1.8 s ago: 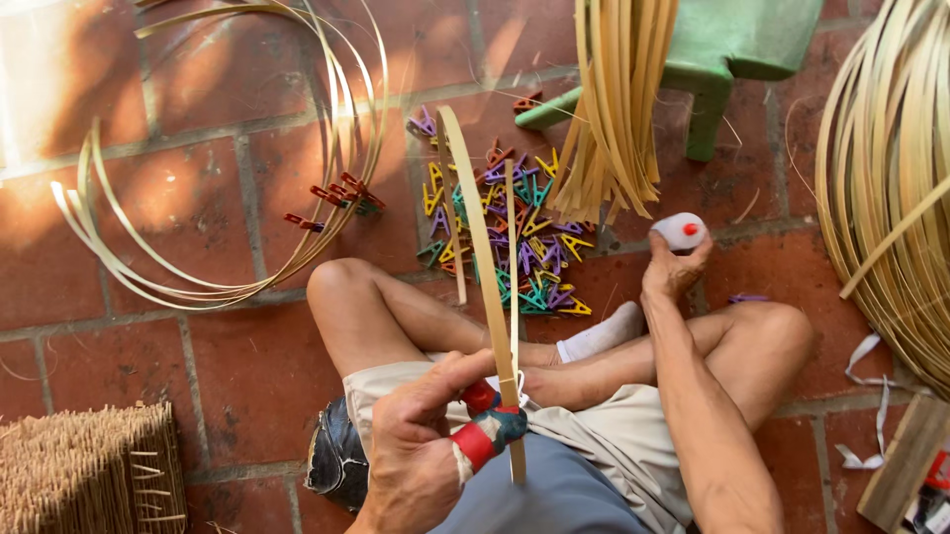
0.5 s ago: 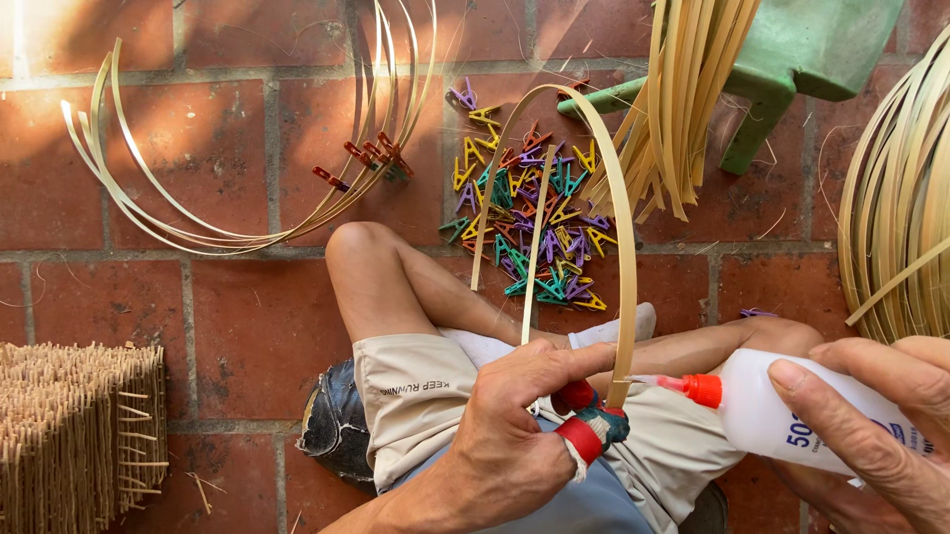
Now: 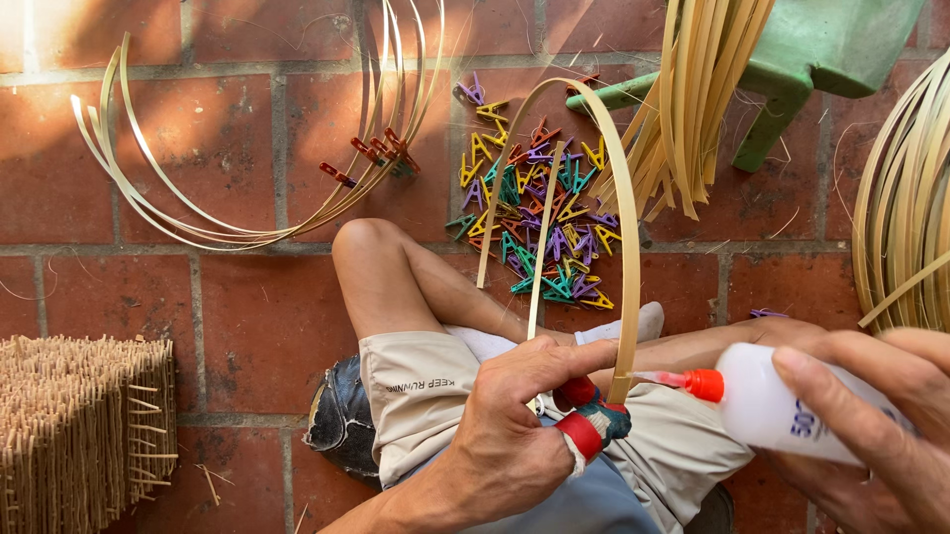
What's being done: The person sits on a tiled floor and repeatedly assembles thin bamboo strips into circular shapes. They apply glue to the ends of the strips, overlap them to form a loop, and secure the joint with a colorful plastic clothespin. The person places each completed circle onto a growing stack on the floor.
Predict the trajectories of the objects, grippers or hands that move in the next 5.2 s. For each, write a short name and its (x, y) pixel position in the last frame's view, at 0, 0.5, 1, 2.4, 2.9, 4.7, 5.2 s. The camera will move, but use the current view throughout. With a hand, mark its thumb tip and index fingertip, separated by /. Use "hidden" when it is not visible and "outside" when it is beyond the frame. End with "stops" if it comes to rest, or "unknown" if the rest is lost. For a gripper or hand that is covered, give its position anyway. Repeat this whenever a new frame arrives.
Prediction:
white glue bottle with red nozzle: (794, 400) (726, 233) (698, 231) stops
thin curved bamboo strip: (629, 274) (615, 260) (571, 263) (571, 258) (588, 248) hidden (268, 167)
yellow plastic clothespin: hidden hidden hidden (593, 405) (614, 383) hidden (283, 168)
left hand: (606, 417)/(629, 346) (568, 395)/(578, 345) (538, 405)/(548, 357) (538, 433)/(543, 387) (560, 411)/(559, 382) unknown
right hand: (758, 441)/(780, 359) (707, 234)/(756, 212) (593, 308)/(608, 279) (658, 269)/(660, 260) (627, 211)/(636, 219) (635, 307)/(638, 290) (605, 324)/(612, 309)

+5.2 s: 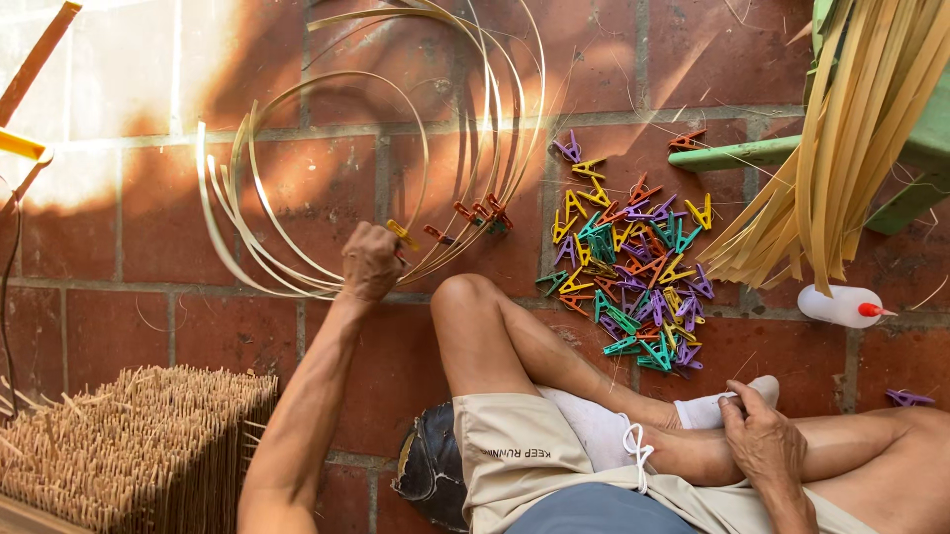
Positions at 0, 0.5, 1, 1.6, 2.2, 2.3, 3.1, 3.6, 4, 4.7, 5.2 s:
thin curved bamboo strip: (398, 245) (429, 247) (465, 199) stops
thin curved bamboo strip: hidden hidden hidden hidden outside outside outside outside outside outside (371, 339)
yellow plastic clothespin: (399, 233) (426, 231) (450, 216) stops
left hand: (393, 240)/(397, 241) (435, 253)/(436, 241) (451, 242)/(454, 227) (530, 321)/(538, 305) (611, 349)/(623, 336) (614, 349)/(624, 338) (591, 352)/(601, 338) (592, 353)/(601, 340) (598, 352)/(608, 341) (595, 255)/(634, 256) (158, 69)/(203, 36)
right hand: (723, 401)/(729, 383) (713, 401)/(720, 383) (792, 335)/(804, 322) (806, 207)/(827, 210) (874, 203)/(881, 189) (871, 202)/(871, 191) (862, 161)/(863, 174) (882, 150)/(894, 186) (907, 131)/(923, 163) outside (652, 381)/(645, 369)

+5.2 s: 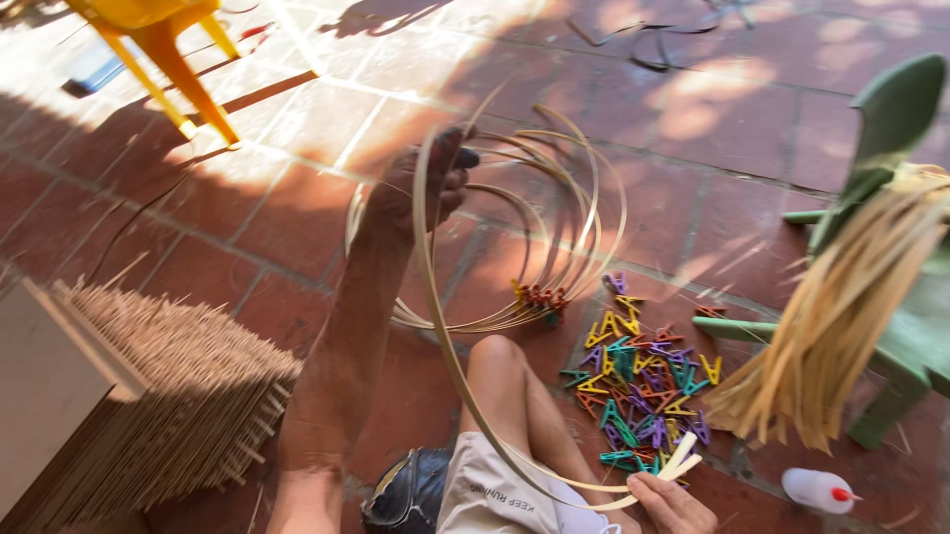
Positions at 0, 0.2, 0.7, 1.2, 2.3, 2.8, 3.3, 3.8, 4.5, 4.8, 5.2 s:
white glue bottle with red nozzle: (818, 490) (818, 490) (818, 490) (818, 490) (818, 490) (818, 490) (818, 490) (818, 490) outside outside outside
thin curved bamboo strip: (445, 341) (468, 252) (758, 354) (697, 375) (706, 393) (710, 434) (706, 434) (687, 429) (717, 448) (733, 450) (740, 456)
left hand: (442, 136)/(467, 132) (429, 181)/(457, 164) (597, 483)/(609, 440) (600, 479)/(620, 440) (621, 481)/(641, 447) outside/(670, 513) outside/(697, 527) outside/(685, 517) outside/(700, 518) outside/(721, 517) outside/(726, 521)
right hand: (635, 498)/(633, 479) (642, 472)/(640, 458) (784, 310)/(750, 308) (755, 293)/(723, 297) (683, 437)/(680, 397) outside/(687, 488) outside/(705, 486) (798, 507)/(876, 533) outside outside outside

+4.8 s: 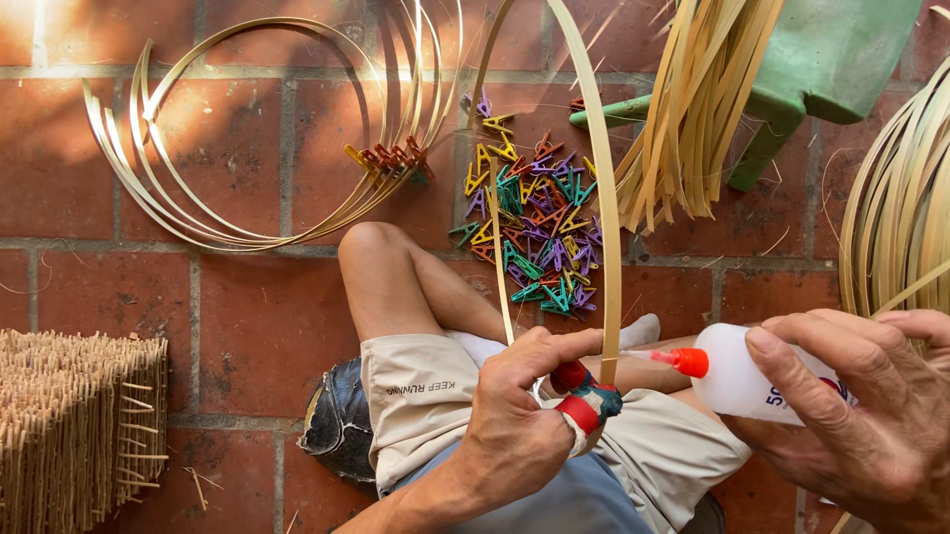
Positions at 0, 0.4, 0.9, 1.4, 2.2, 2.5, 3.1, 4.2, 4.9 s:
white glue bottle with red nozzle: (760, 377) (769, 389) (780, 403) (727, 270) (696, 249) stops
thin curved bamboo strip: (612, 260) (619, 264) (627, 267) (606, 255) (556, 251) (573, 255) (606, 264) (555, 278) (560, 276)
purple plastic clothespin: hidden hidden hidden hidden (584, 316) (626, 283) (629, 400) (596, 403) (603, 399)
left hand: (612, 398)/(610, 336) (612, 403)/(615, 339) (619, 412)/(626, 344) (593, 394)/(599, 334) (564, 408)/(572, 352) (565, 402)/(571, 352) (582, 427)/(598, 379) (554, 432)/(564, 381) (551, 428)/(560, 379)
right hand: (720, 416)/(750, 332) (739, 423)/(749, 346) (750, 443)/(742, 361) (704, 285)/(758, 235) (595, 303)/(593, 292) (638, 308)/(637, 298) (684, 428)/(625, 376) (621, 304)/(615, 304) (593, 293)/(589, 290)

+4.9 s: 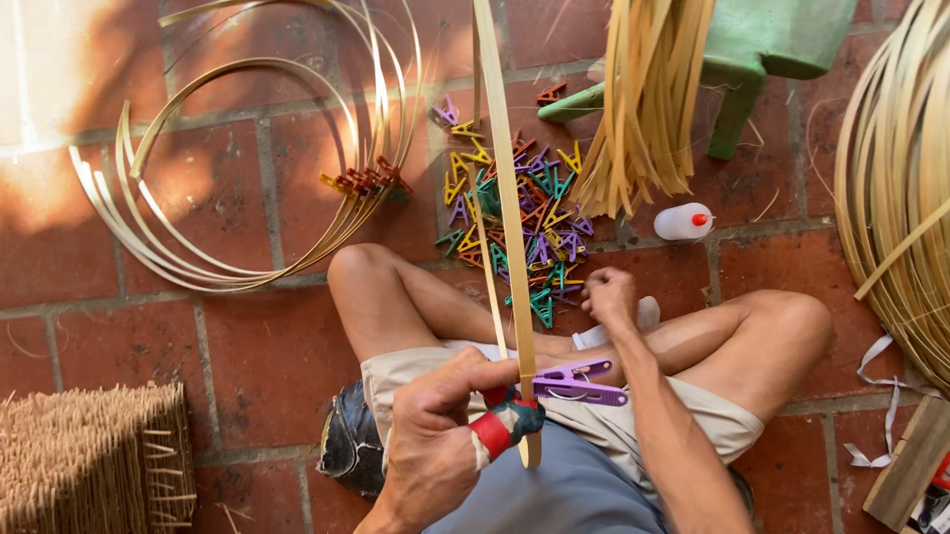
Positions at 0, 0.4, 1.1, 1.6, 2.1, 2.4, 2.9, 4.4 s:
thin curved bamboo strip: (517, 267) (515, 241) (547, 213) (243, 220) (7, 170) (249, 194) (318, 193) (318, 193)
purple plastic clothespin: (579, 384) (583, 368) (619, 399) (399, 299) outside hidden hidden hidden
teal plastic clothespin: hidden hidden (432, 393) (163, 318) outside (239, 172) (304, 189) (304, 189)
left hand: (528, 420)/(531, 370) (531, 403)/(533, 373) (532, 417)/(534, 403) (294, 363)/(313, 323) outside (253, 187)/(255, 194) (306, 212)/(308, 195) (391, 242)/(403, 189)
right hand: (585, 279)/(581, 276) (563, 267)/(564, 258) (493, 407)/(491, 377) (626, 174)/(609, 87) (614, 304)/(614, 290) (595, 310)/(600, 297) (631, 132)/(646, 123) (634, 140)/(636, 142)

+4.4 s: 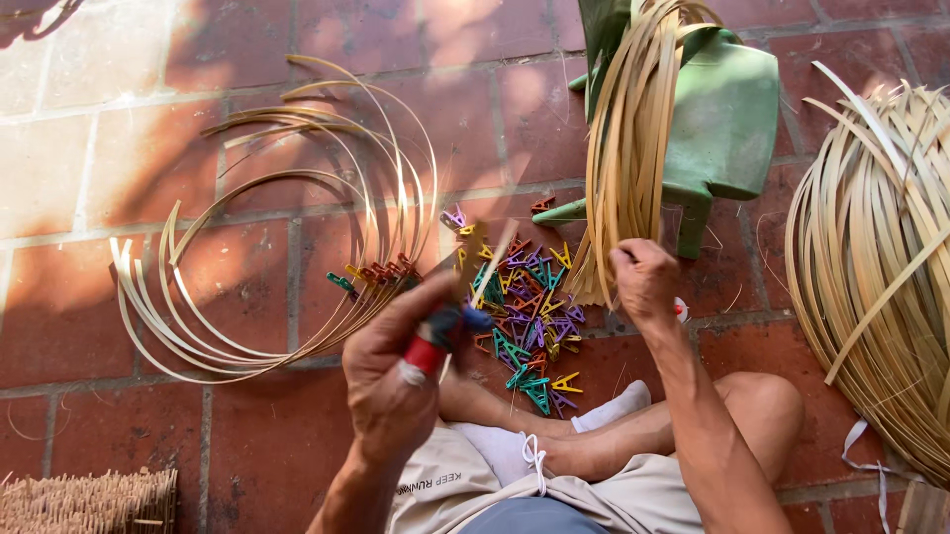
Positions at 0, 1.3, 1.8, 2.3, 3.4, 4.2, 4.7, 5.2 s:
white glue bottle with red nozzle: (680, 310) (680, 310) (680, 310) (680, 310) (680, 310) (680, 310) (663, 302) (683, 415)
thin curved bamboo strip: (601, 223) (494, 244) (508, 241) (520, 252) (525, 272) (515, 309) (521, 305) (550, 325)
left hand: (443, 323)/(454, 285) (474, 394)/(472, 349) (483, 393)/(484, 353) (493, 400)/(497, 357) (514, 424)/(508, 380) (536, 453)/(528, 395) (550, 463)/(538, 403) (571, 469)/(561, 399)
right hand: (614, 247)/(616, 249) (491, 284)/(489, 269) (504, 289)/(502, 273) (514, 342)/(509, 278) (529, 368)/(517, 303) (643, 331)/(657, 318) (645, 288)/(686, 278) (679, 458)/(692, 379)

